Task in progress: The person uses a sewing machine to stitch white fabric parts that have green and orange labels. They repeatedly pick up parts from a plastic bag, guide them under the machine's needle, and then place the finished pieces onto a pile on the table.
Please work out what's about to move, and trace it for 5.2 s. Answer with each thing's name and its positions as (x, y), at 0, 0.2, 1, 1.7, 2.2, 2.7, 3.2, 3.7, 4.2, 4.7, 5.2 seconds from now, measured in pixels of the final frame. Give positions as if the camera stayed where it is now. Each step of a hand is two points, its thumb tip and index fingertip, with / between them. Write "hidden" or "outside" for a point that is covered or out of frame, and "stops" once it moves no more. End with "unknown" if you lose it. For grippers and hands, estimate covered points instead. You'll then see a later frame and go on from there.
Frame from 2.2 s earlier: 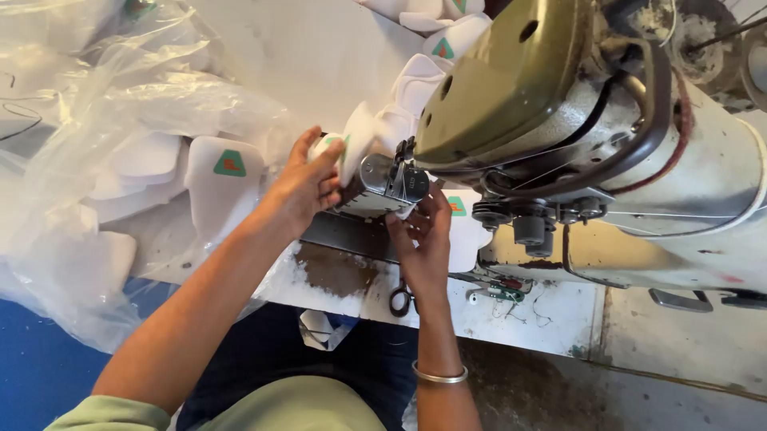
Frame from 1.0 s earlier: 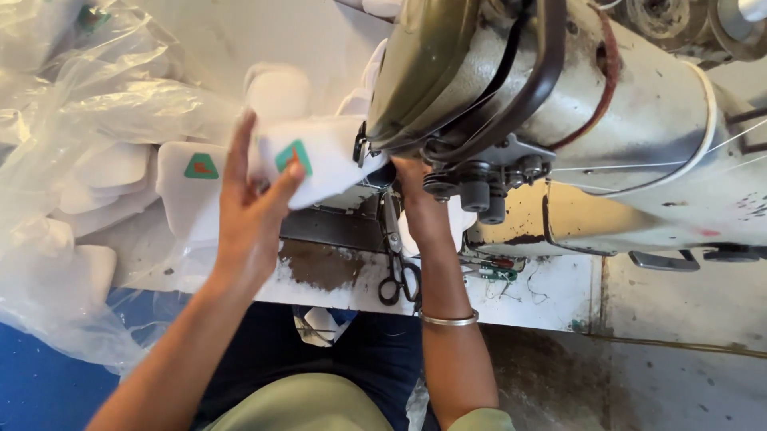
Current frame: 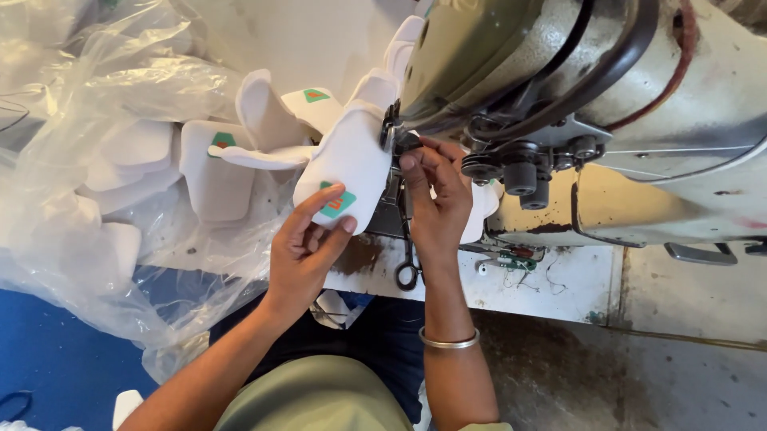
white fabric piece with green and orange label: (345, 168) (347, 163) (354, 136) (284, 113) stops
white fabric piece with green and orange label: (217, 174) (217, 174) (217, 174) (209, 182) (302, 294) (332, 259) (344, 165) (343, 158) (344, 126) (321, 150) (331, 178)
left hand: (349, 229)/(339, 189) (351, 220)/(341, 183) (333, 148)/(332, 118) (203, 190)/(160, 153) (290, 307)/(280, 278) (361, 325)/(366, 266) (370, 224)/(359, 147) (354, 216)/(361, 140) (349, 174)/(375, 111) (307, 155)/(289, 122) (350, 225)/(344, 202)
right hand: (404, 162)/(405, 155) (408, 162)/(409, 156) (634, 250)/(648, 259) (440, 127)/(451, 117) (340, 304)/(333, 287) (373, 269)/(375, 245) (609, 226)/(661, 244) (542, 248)/(514, 219) (378, 173)/(402, 195) (378, 176)/(404, 197) (382, 178)/(404, 196)

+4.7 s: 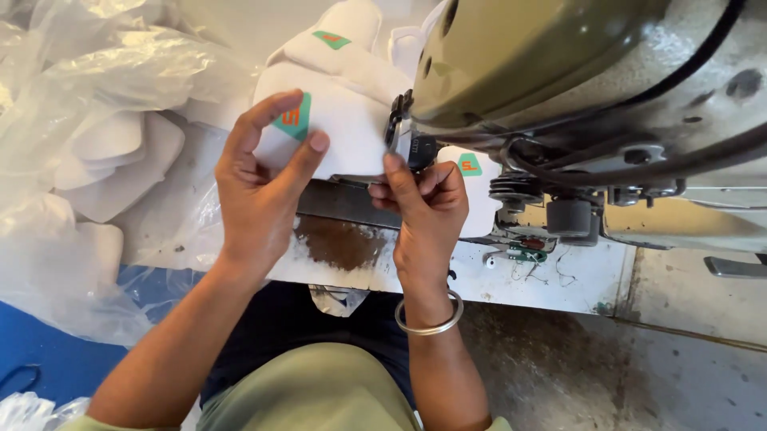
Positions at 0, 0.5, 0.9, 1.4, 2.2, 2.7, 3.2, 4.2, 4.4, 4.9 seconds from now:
white fabric piece with green and orange label: (330, 129) (341, 162) (325, 115) (357, 110) stops
white fabric piece with green and orange label: hidden hidden (77, 146) (77, 146) (317, 297) (341, 222) (350, 166) (357, 111) (331, 133) (350, 165)
left hand: (314, 137)/(291, 95) (362, 219)/(356, 192) (350, 166)/(342, 131) (249, 168)/(229, 138) (288, 306)/(286, 264) (382, 280)/(373, 215) (366, 226)/(369, 142) (371, 164)/(387, 86) (375, 187)/(357, 129) (365, 225)/(360, 191)
right hand: (396, 162)/(425, 187) (401, 165)/(425, 185) (537, 214)/(575, 224) (656, 266)/(705, 275) (358, 293)/(352, 271) (386, 215)/(399, 198) (655, 242)/(711, 262) (410, 165)/(430, 190) (407, 170)/(430, 190) (397, 183)/(425, 197)

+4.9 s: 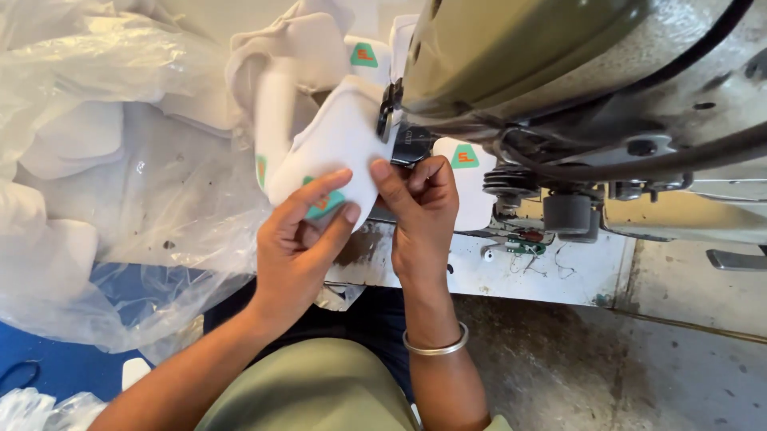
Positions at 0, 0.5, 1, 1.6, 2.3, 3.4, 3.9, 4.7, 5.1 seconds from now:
white fabric piece with green and orange label: (333, 153) (341, 101) (325, 118) stops
white fabric piece with green and orange label: hidden (57, 131) (134, 206) (219, 287) (314, 288) (334, 138) (346, 98) (302, 116) (331, 166)
left hand: (352, 216)/(347, 180) (367, 143)/(363, 103) (161, 156)/(113, 133) (276, 323)/(259, 289) (362, 312)/(361, 255) (349, 200)/(361, 113) (353, 153)/(390, 71) (298, 133)/(275, 88) (359, 229)/(350, 187)
right hand: (384, 170)/(415, 184) (668, 221)/(700, 251) (686, 250)/(736, 260) (300, 258)/(283, 247) (388, 254)/(387, 231) (612, 220)/(614, 210) (389, 156)/(417, 184) (385, 157)/(414, 184) (382, 175)/(414, 190)

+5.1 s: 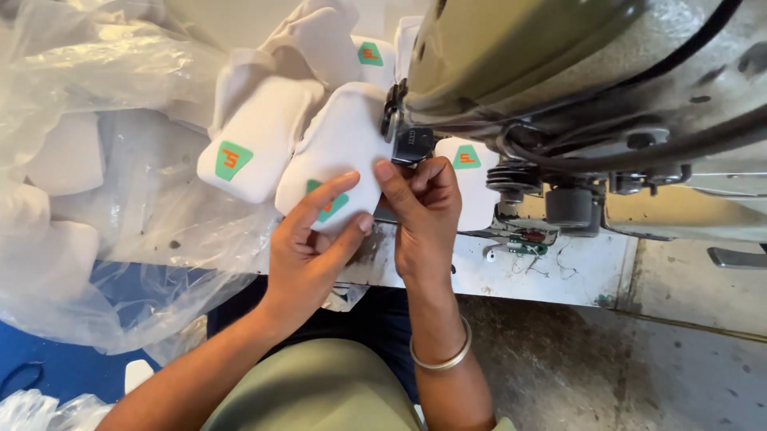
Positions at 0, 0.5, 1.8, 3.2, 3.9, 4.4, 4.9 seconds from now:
white fabric piece with green and orange label: (338, 156) (344, 108) (356, 90) stops
clear plastic bag of white fabric pieces: (102, 156) (102, 156) (131, 161) (110, 124) (117, 97) (80, 135) (116, 148)
left hand: (362, 224)/(354, 182) (369, 166)/(363, 116) outside outside outside unknown
right hand: (386, 170)/(418, 185) (694, 224)/(720, 246) (377, 203)/(376, 193) (197, 247)/(245, 169) (189, 251)/(258, 151) (180, 255)/(262, 156) (205, 238)/(238, 185)

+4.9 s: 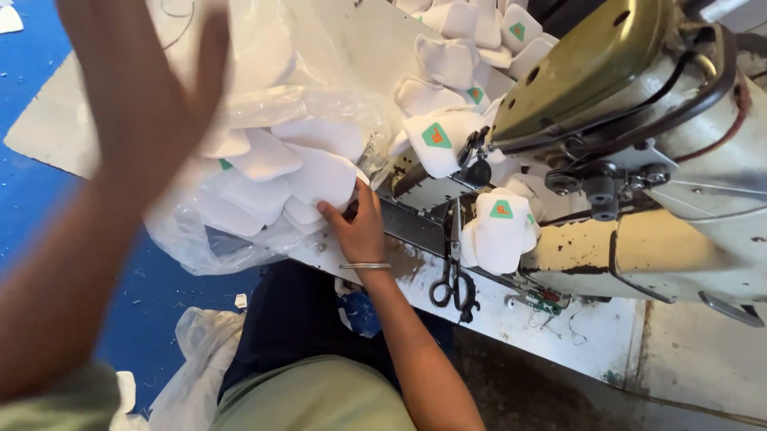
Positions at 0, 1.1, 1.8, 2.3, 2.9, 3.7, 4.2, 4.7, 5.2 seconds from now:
white fabric piece with green and orange label: hidden (379, 269) (400, 264) (423, 181) (428, 160) (444, 125) (415, 140) (422, 167) (457, 152)
clear plastic bag of white fabric pieces: (246, 138) (228, 133) stops
right hand: (320, 203)/(350, 174) (413, 289)/(423, 266) (438, 279)/(439, 267) (473, 187)/(484, 186) (649, 279)/(668, 292) (482, 165)/(495, 189) (479, 167)/(491, 191) (482, 196)/(498, 205) (644, 291)/(672, 303)

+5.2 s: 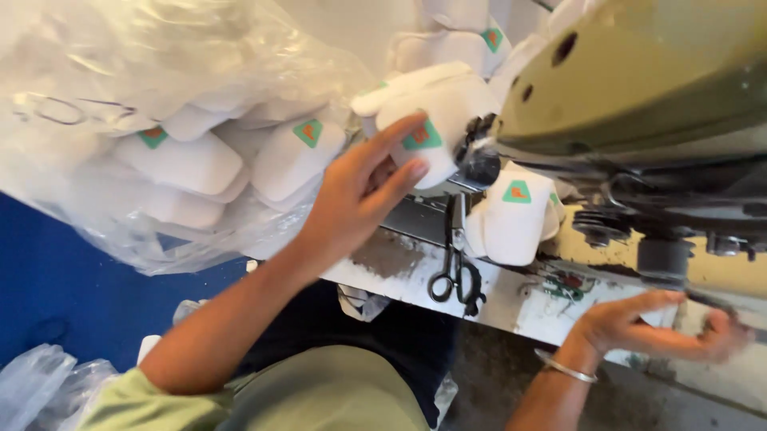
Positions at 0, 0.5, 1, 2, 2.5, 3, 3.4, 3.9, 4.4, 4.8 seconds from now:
white fabric piece with green and orange label: (434, 126) (424, 108) stops
white fabric piece with green and orange label: (186, 159) (181, 181) (361, 275) (415, 159) (409, 148) (424, 109) (384, 128) (396, 162) (401, 127) (416, 131)
left hand: (416, 172)/(414, 123) (178, 208)/(195, 186) (319, 302)/(333, 266) (432, 214)/(441, 130) (417, 207)/(442, 127) (425, 153)/(463, 84) (423, 174)/(409, 114) (404, 210)/(402, 175) (431, 160)/(429, 118) (295, 183)/(293, 151)
right hand: (683, 292)/(720, 309) (412, 256)/(406, 244) (390, 276)/(366, 262) (568, 212)/(613, 213) (698, 267)/(716, 283) (454, 162)/(476, 190) (450, 168)/(476, 192) (448, 175)/(471, 195) (718, 275)/(744, 304) (725, 306)/(739, 320)

